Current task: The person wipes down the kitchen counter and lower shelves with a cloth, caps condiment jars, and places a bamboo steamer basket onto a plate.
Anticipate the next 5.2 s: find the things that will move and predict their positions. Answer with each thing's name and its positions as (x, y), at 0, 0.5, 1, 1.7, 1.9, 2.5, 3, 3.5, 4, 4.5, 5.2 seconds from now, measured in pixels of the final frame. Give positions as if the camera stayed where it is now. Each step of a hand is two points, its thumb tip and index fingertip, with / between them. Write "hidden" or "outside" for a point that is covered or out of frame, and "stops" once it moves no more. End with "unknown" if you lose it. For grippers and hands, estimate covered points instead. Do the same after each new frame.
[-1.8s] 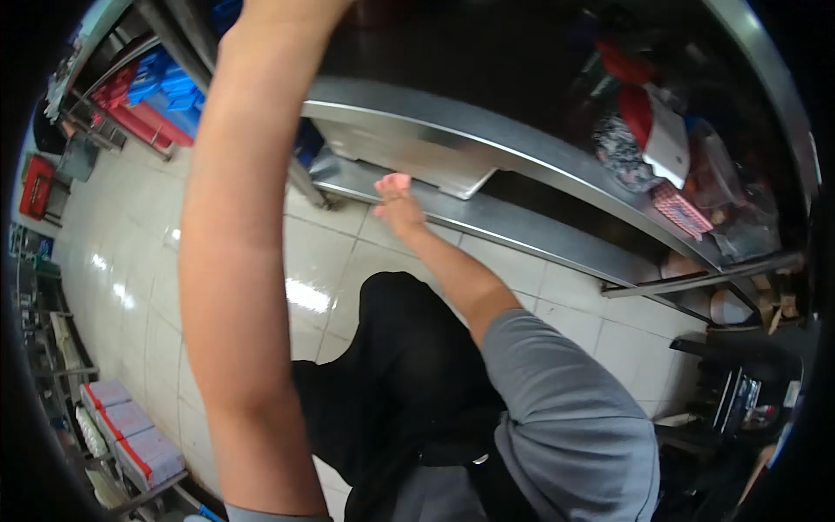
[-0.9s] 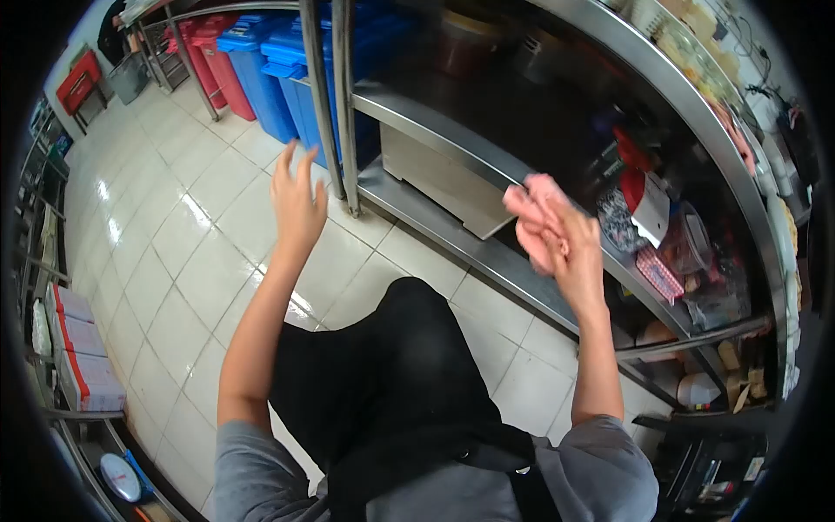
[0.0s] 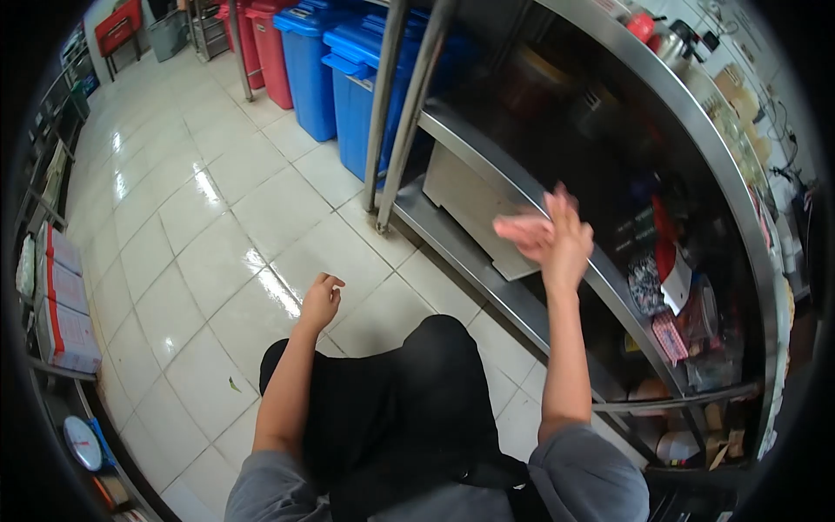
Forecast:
pink wiping cloth: (527, 232) (459, 30) (401, 122) (662, 277) (741, 87) (674, 73) outside (612, 20) (616, 19) (616, 20) outside
left hand: (336, 291)/(341, 285) (354, 304)/(359, 300) (377, 350)/(381, 345) (184, 507)/(186, 495) outside/(193, 515) (313, 268)/(320, 252) (219, 311)/(225, 312) outside outside outside outside
right hand: (547, 222)/(549, 194) (464, 10)/(461, 16) (422, 108)/(430, 84) (674, 267)/(649, 275) (765, 124)/(744, 92) (673, 59)/(669, 60) outside (609, 20)/(615, 20) (615, 20)/(623, 21) (617, 22)/(624, 21) outside

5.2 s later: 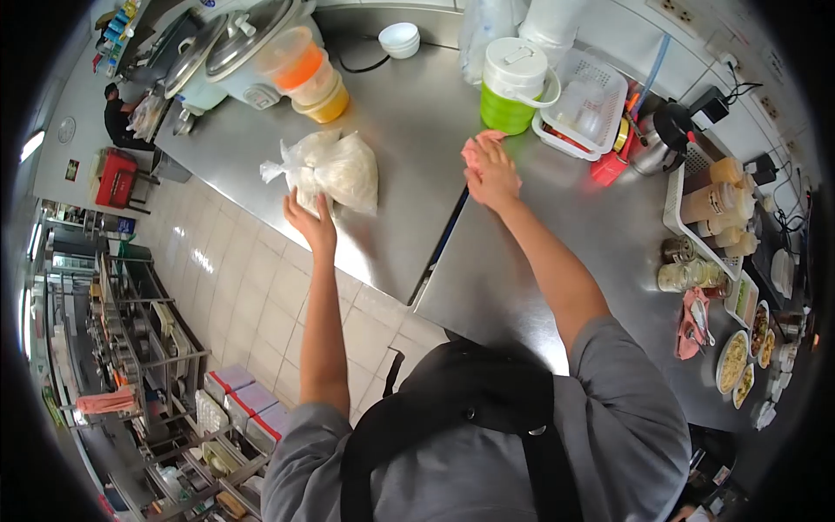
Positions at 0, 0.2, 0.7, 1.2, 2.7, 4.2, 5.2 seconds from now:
pink wiping cloth: (480, 149) (385, 269) (454, 111) (467, 184) (683, 386) (688, 412) (730, 439)
left hand: (319, 196)/(292, 192) (317, 277)/(304, 271) (318, 346)/(318, 342) (348, 306)/(349, 301) (537, 341)/(540, 336) (596, 468)/(596, 462) (675, 451)/(673, 449)
right hand: (470, 177)/(477, 147) (403, 276)/(396, 266) (442, 126)/(437, 108) (467, 212)/(455, 204) (673, 391)/(688, 381) (677, 418)/(690, 410) (736, 437)/(739, 432)

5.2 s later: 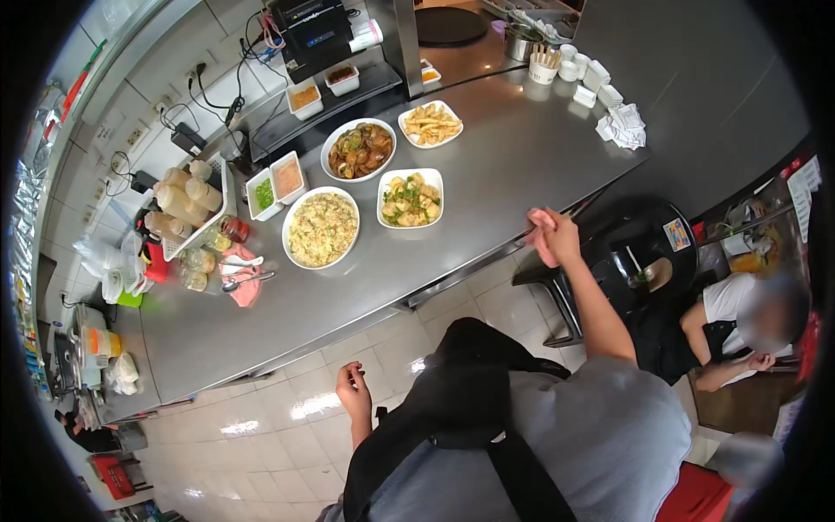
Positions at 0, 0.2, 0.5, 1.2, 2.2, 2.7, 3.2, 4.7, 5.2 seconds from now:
pink wiping cloth: (541, 232) (497, 200) (529, 147) (456, 100) (393, 121) (492, 141) (524, 169) (583, 142) (542, 94)
white dish of fries: (431, 124) (431, 124) (431, 124) (431, 124) (423, 157) (426, 147) stops
left hand: (354, 366)/(358, 365) (364, 342)/(367, 340) (392, 303)/(394, 302) (454, 218)/(452, 221) (429, 221)/(422, 230) (434, 235)/(435, 238) (543, 305)/(551, 296) (541, 274)/(545, 264) (534, 241)/(534, 233)
right hand: (546, 219)/(547, 207) (501, 210)/(497, 195) (528, 151)/(526, 139) (455, 102)/(441, 96) (389, 128)/(379, 131) (492, 148)/(487, 150) (516, 166)/(499, 154) (578, 152)/(576, 137) (537, 106)/(534, 93)

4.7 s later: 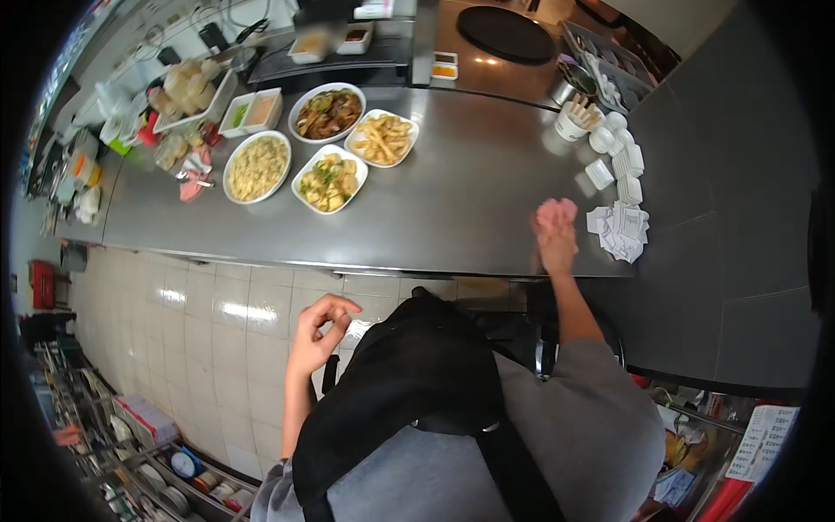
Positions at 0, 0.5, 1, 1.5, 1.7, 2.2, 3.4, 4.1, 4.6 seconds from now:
pink wiping cloth: (555, 218) (551, 147) (438, 165) (423, 219) (451, 202) (410, 219) (271, 409) (255, 380) (263, 381)
left hand: (350, 321)/(359, 316) (376, 287)/(383, 279) (412, 297)/(417, 291) (401, 313)/(406, 301) (391, 316)/(399, 301) (353, 319)/(351, 316) (263, 417)/(260, 412) (235, 399)/(243, 376) (251, 402)/(245, 384)
right hand: (541, 225)/(551, 209) (537, 156)/(544, 141) (429, 196)/(428, 168) (431, 233)/(412, 221) (463, 205)/(459, 176) (396, 227)/(382, 209) (249, 394)/(259, 399) (266, 371)/(258, 359) (271, 362)/(255, 333)

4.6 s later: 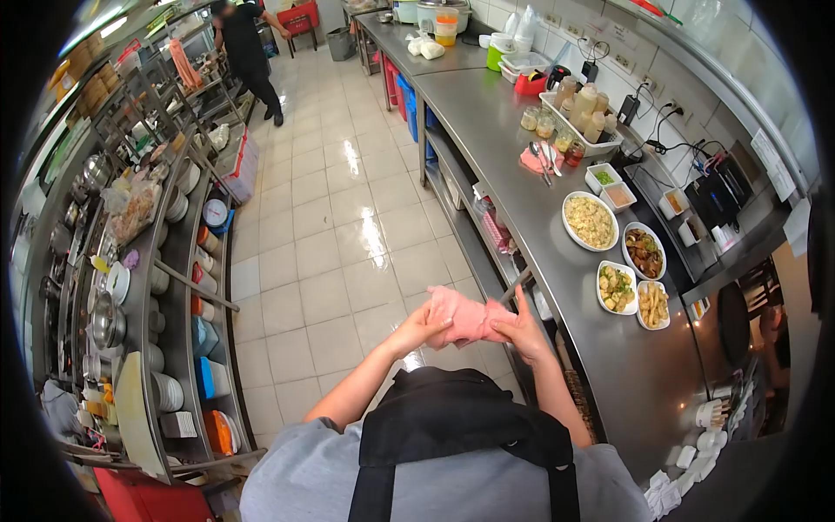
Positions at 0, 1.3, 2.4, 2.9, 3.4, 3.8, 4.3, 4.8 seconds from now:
pink wiping cloth: (468, 320) (468, 311) (466, 305) (465, 341) (484, 316) (487, 331) (523, 317) (542, 259)
left hand: (449, 317)/(451, 301) (406, 300)/(416, 295) (384, 271)/(394, 267) (478, 335)/(480, 322) (456, 333)/(457, 313) (507, 361)/(521, 342) (439, 302)/(440, 301) (410, 255)/(411, 257)
right hand: (497, 322)/(505, 294) (530, 321)/(532, 288) (555, 302)/(555, 294) (486, 333)/(495, 294) (515, 305)/(523, 294) (506, 304)/(482, 305) (539, 296)/(526, 286) (520, 256)/(527, 230)

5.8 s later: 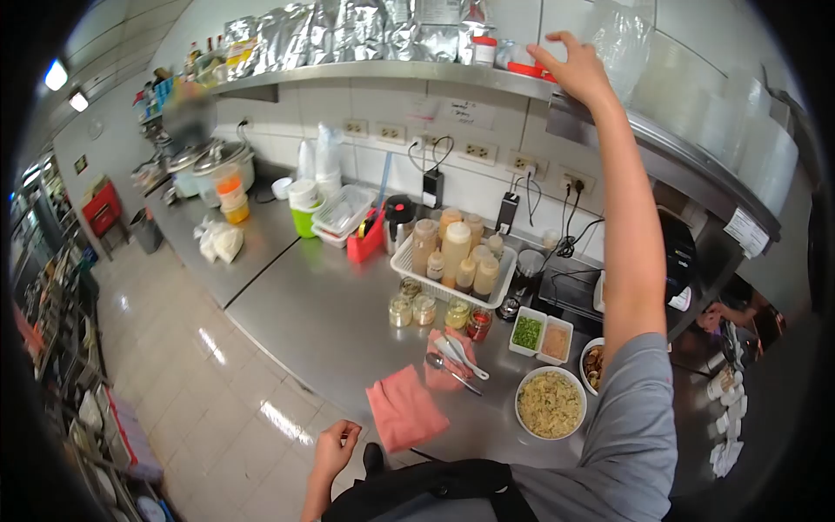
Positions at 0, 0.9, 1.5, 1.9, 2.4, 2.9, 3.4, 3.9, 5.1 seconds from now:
glass jar of pale seasoning: (401, 311) (401, 311) (385, 317) (369, 334) (372, 334) (366, 340) (371, 343) (364, 340) (328, 307)
glass jar of pale seasoning: (424, 309) (424, 309) (424, 309) (424, 309) (424, 309) (424, 309) (424, 309) (424, 309) (374, 332)
red jar lid: (527, 70) (434, 263) (382, 359) (397, 335) (388, 332) (372, 334) (374, 337) (367, 331) (327, 297)
left hand: (358, 428)/(356, 428) (381, 328)/(372, 300) (392, 328)/(380, 304) (377, 344)/(364, 319) (378, 346)/(367, 322) (379, 350)/(369, 325) (380, 351)/(370, 327) (374, 348)/(362, 325) (378, 340)/(362, 318)
right hand: (529, 56)/(554, 47) (425, 273)/(436, 262) (380, 369)/(384, 361) (394, 352)/(401, 343) (386, 340)/(385, 312) (370, 347)/(363, 326) (361, 327)/(385, 329) (355, 333)/(372, 319) (389, 342)/(385, 317)

